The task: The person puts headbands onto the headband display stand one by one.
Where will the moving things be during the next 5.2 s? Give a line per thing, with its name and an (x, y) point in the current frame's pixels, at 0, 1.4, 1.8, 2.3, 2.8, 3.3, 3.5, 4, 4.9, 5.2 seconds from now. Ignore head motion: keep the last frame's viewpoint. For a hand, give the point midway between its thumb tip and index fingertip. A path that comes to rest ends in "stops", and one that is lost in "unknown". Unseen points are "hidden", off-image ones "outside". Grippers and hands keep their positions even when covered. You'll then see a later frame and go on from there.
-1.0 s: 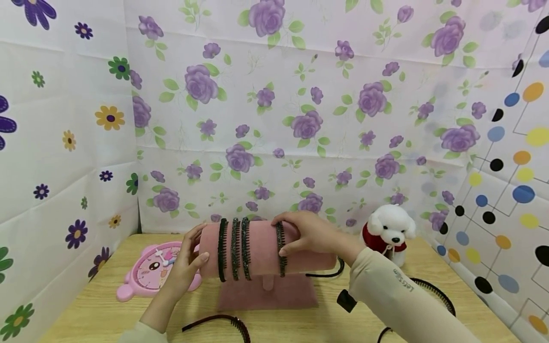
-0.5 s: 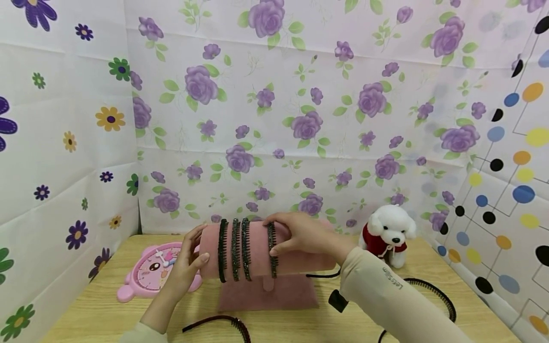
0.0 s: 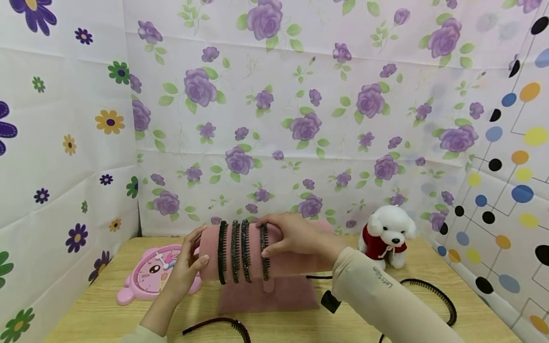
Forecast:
black toothed headband: (323, 277) (323, 277) (323, 277) (323, 277) (323, 277) (323, 277) (323, 277) (323, 277) (345, 260) (346, 258)
right hand: (254, 237) (271, 221) (291, 208) (319, 202) (329, 215) (334, 236) (335, 243) (336, 256) stops

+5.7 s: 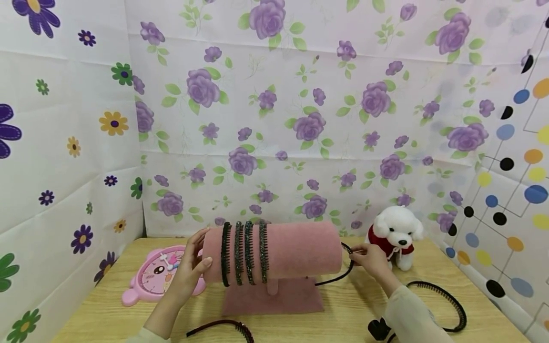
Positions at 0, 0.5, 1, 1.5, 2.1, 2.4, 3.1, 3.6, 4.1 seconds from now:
black toothed headband: (352, 259) (360, 250) (361, 245) (351, 241) (337, 242) (334, 243) (333, 246) (333, 248) (328, 248)
right hand: (346, 251) (354, 242) (352, 240) (345, 241) (332, 246) (329, 248) (325, 234) (324, 235) (319, 235)

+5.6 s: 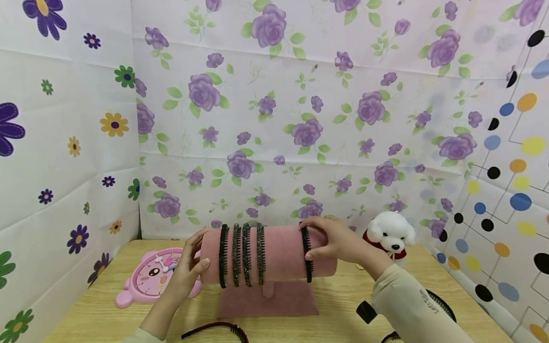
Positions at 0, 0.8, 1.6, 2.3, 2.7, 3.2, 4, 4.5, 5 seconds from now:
black toothed headband: (307, 251) (294, 251) (282, 252) stops
right hand: (297, 239) (285, 240) (274, 240) (271, 241) (276, 243) (309, 252) (360, 276) (385, 300) (405, 329)

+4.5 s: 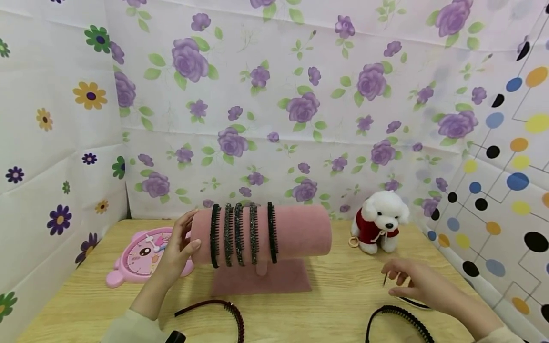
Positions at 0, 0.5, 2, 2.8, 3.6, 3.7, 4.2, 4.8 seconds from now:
black wavy headband: (402, 313) (402, 313) (403, 299) (409, 273) (375, 226) (369, 222) (355, 213) (337, 220)
right hand: (377, 281) (394, 306) (398, 301) (392, 268) (357, 221) (353, 217) (339, 207) (320, 206)

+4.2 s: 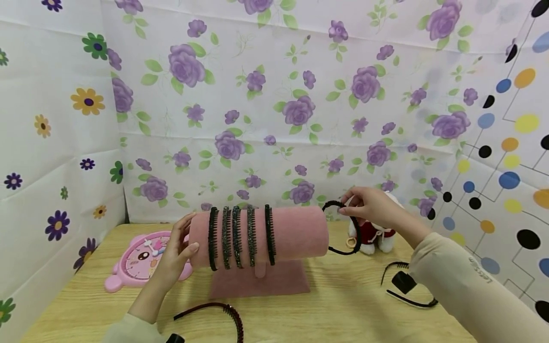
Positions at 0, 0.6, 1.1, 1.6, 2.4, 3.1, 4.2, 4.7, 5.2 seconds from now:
black wavy headband: (350, 213) (333, 221) (328, 225) (327, 227) (322, 230) (320, 229) (319, 232) (313, 233) (306, 234)
right hand: (335, 208) (317, 207) (314, 209) (312, 208) (307, 207) (309, 207) (306, 220) (301, 220) (294, 220)

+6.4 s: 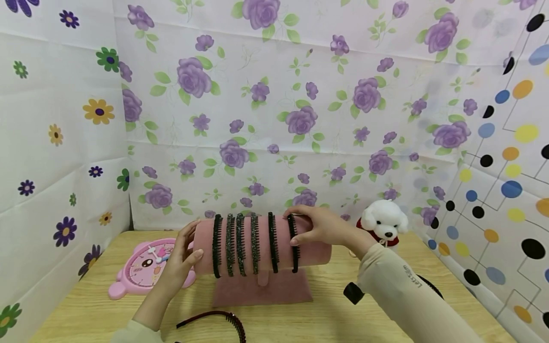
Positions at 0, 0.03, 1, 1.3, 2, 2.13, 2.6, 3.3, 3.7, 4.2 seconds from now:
right hand: (283, 228) (282, 228) (273, 227) (278, 223) (319, 216) (329, 216) (359, 224) (397, 253) (410, 264) (420, 277)

